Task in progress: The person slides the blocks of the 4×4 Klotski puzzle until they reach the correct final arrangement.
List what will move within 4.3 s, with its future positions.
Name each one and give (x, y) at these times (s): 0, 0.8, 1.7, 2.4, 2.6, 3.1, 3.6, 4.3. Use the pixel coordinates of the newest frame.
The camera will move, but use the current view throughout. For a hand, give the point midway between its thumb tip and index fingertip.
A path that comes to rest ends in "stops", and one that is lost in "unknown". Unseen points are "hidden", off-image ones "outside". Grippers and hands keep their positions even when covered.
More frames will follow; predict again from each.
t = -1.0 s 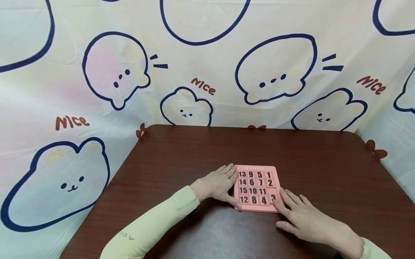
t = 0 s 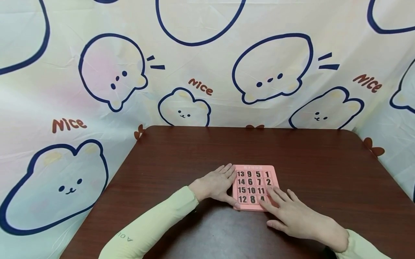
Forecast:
pink tile number 4: (263, 200) (273, 199) hidden hidden hidden (273, 199) (273, 199) hidden
pink tile number 8: (252, 200) (252, 200) (253, 199) (254, 200) (254, 200) (262, 200) hidden hidden
right hand: (258, 212) (267, 213) (248, 211) (253, 211) (254, 211) (262, 211) (254, 207) (241, 208)

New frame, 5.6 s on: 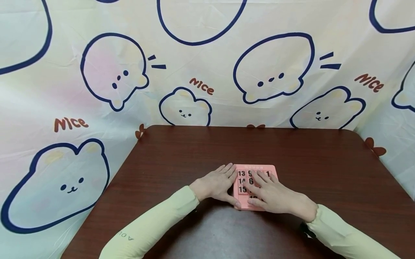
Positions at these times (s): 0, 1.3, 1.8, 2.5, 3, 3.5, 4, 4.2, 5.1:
pink tile number 15: (243, 190) (243, 199) stops
pink tile number 14: (242, 181) (242, 181) (242, 182) (243, 188) stops
pink tile number 13: (241, 173) (241, 173) (241, 173) (241, 173) (241, 173) (241, 174) (241, 174) (241, 176) (242, 182)
right hand: (243, 193) (243, 197) (240, 186) (241, 194) (241, 192) (240, 179) (239, 179) (240, 180) (247, 180)

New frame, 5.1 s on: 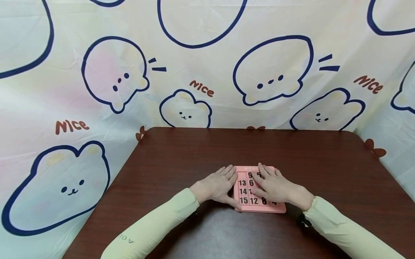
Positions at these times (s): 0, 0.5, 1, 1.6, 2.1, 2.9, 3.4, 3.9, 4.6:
pink tile number 9: (250, 175) (249, 175) (241, 175) stops
pink tile number 5: (259, 175) hidden hidden (259, 175) (255, 175) (250, 175) stops
pink tile number 1: hidden hidden hidden hidden hidden hidden (267, 176) (265, 176) (259, 175)
right hand: (247, 181) (245, 181) (238, 181) (254, 177) unknown

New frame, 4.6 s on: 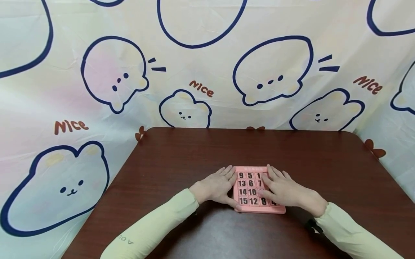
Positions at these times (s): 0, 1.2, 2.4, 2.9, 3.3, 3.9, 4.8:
pink tile number 3: hidden (271, 192) (270, 188) (270, 184) stops
pink tile number 4: (274, 202) (274, 202) (274, 202) (274, 202) (274, 202) (274, 201) (271, 192)
right hand: (256, 184) (261, 185) (266, 198) (266, 192) (269, 206) (269, 212) (267, 202)

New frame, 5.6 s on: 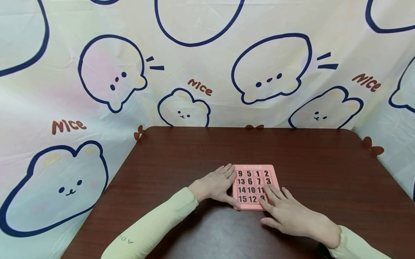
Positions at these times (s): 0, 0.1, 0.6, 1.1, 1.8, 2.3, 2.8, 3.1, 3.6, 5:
pink tile number 8: (263, 199) (263, 199) (273, 199) stops
pink tile number 12: (252, 199) (252, 199) (252, 199) (252, 199) (253, 199) (262, 199) stops
pink tile number 15: (243, 199) (243, 199) (243, 199) (243, 199) (243, 199) (243, 199) (243, 199) (243, 199) (243, 199) (253, 200)
right hand: (256, 210) (256, 210) (266, 210) (261, 207) (248, 210) (257, 209) (248, 206) (239, 208) (239, 209) (240, 193)

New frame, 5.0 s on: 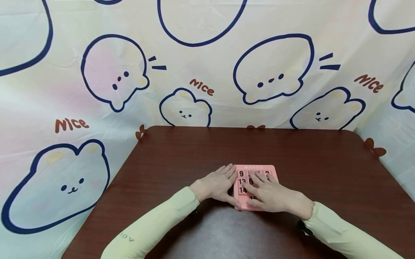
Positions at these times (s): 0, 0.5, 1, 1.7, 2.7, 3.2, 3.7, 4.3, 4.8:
pink tile number 14: (243, 191) (243, 194) (243, 199) stops
pink tile number 13: (242, 182) (242, 182) (242, 182) (242, 182) (243, 190) stops
pink tile number 9: (241, 174) (241, 174) (241, 174) (241, 174) (241, 174) (241, 174) (242, 174) (242, 182) (242, 182)
right hand: (241, 193) (241, 200) (242, 203) (242, 187) (242, 194) (240, 177) (240, 179) (242, 186) (248, 180)

